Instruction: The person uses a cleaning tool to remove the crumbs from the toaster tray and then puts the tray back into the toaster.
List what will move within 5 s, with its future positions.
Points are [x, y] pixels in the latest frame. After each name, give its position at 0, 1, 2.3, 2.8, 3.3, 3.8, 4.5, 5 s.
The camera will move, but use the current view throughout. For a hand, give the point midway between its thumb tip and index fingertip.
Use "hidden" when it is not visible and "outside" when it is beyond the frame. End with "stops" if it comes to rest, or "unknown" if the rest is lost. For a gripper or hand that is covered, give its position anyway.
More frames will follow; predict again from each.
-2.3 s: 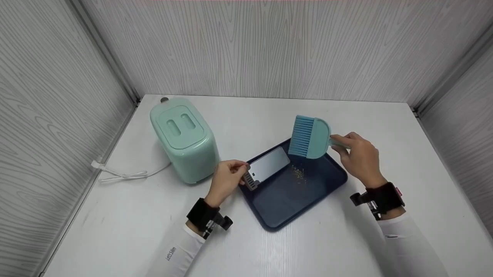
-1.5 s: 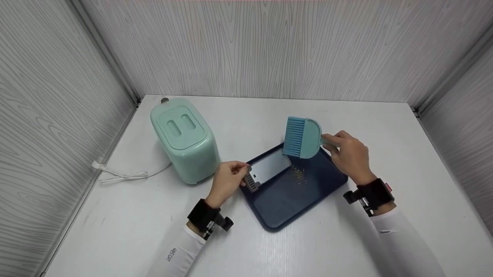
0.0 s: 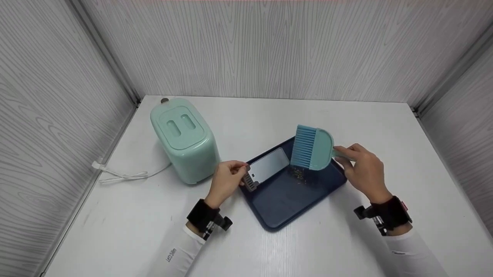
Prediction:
teal hand brush: [320, 150] [285, 160] [297, 161] [304, 158] [308, 154] [310, 153] [315, 147] [309, 145]
metal toaster crumb tray: [267, 167] [257, 178] [264, 171] stops
right hand: [331, 150] [298, 158] [308, 158] [315, 155] [318, 153] [320, 151] [325, 147] [319, 145]

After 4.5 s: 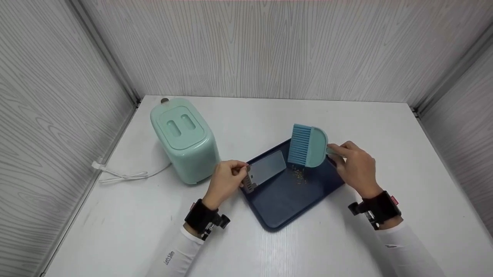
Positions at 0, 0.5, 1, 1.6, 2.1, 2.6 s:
teal hand brush: [315, 147] [309, 145] [309, 149] [312, 154] [312, 154] [296, 160]
right hand: [325, 147] [319, 145] [319, 150] [323, 154] [323, 155] [308, 160]

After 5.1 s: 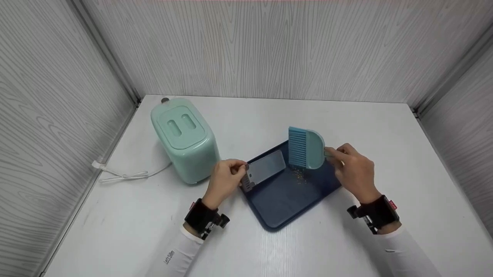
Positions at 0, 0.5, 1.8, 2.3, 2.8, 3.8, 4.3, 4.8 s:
teal hand brush: [313, 150] [309, 143] [305, 153] [311, 155] [310, 155] [287, 166] [295, 162] [304, 157]
metal toaster crumb tray: [265, 168] [266, 168] [264, 167] [265, 167] [265, 167] [255, 173] [262, 169] [264, 167]
right hand: [324, 150] [320, 143] [316, 151] [323, 154] [322, 155] [299, 165] [307, 162] [316, 157]

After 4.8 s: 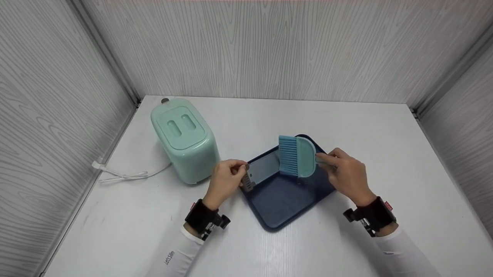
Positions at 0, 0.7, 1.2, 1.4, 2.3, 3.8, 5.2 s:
teal hand brush: [303, 158] [311, 153] [320, 147] [322, 148] [327, 157] [360, 149] [363, 156]
left hand: [244, 163] [243, 162] [243, 162] [243, 162] [241, 169] [234, 179] [233, 180]
right hand: [315, 157] [322, 153] [331, 148] [335, 151] [342, 161] [374, 155] [374, 162]

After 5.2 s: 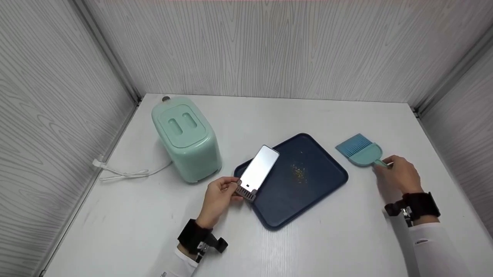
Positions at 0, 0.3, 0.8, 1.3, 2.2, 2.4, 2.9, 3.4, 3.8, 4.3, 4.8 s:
metal toaster crumb tray: [258, 171] [258, 171] [258, 171] [257, 170] [257, 166] [257, 166] [260, 166] [262, 167] [262, 168] [259, 173] [255, 182]
left hand: [234, 179] [235, 179] [234, 179] [234, 178] [236, 177] [237, 177] [240, 177] [242, 178] [244, 179] [242, 177] [244, 175]
right hand: [375, 162] [374, 165] [374, 166] [364, 159] [305, 173] [293, 179] [271, 187] [260, 188] [260, 187] [262, 190] [264, 198]

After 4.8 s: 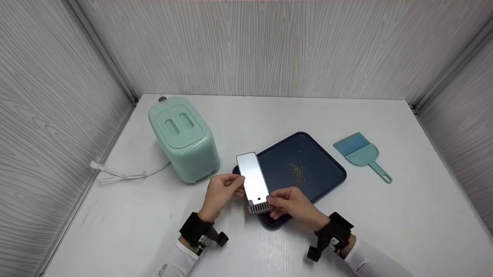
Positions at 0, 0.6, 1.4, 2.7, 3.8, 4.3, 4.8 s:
metal toaster crumb tray: [253, 182] [248, 181] [247, 183] [229, 200] [220, 200] stops
left hand: [242, 175] [238, 177] [229, 173] [194, 146] stops
right hand: [263, 197] [261, 194] [262, 199] [242, 214] [233, 216] stops

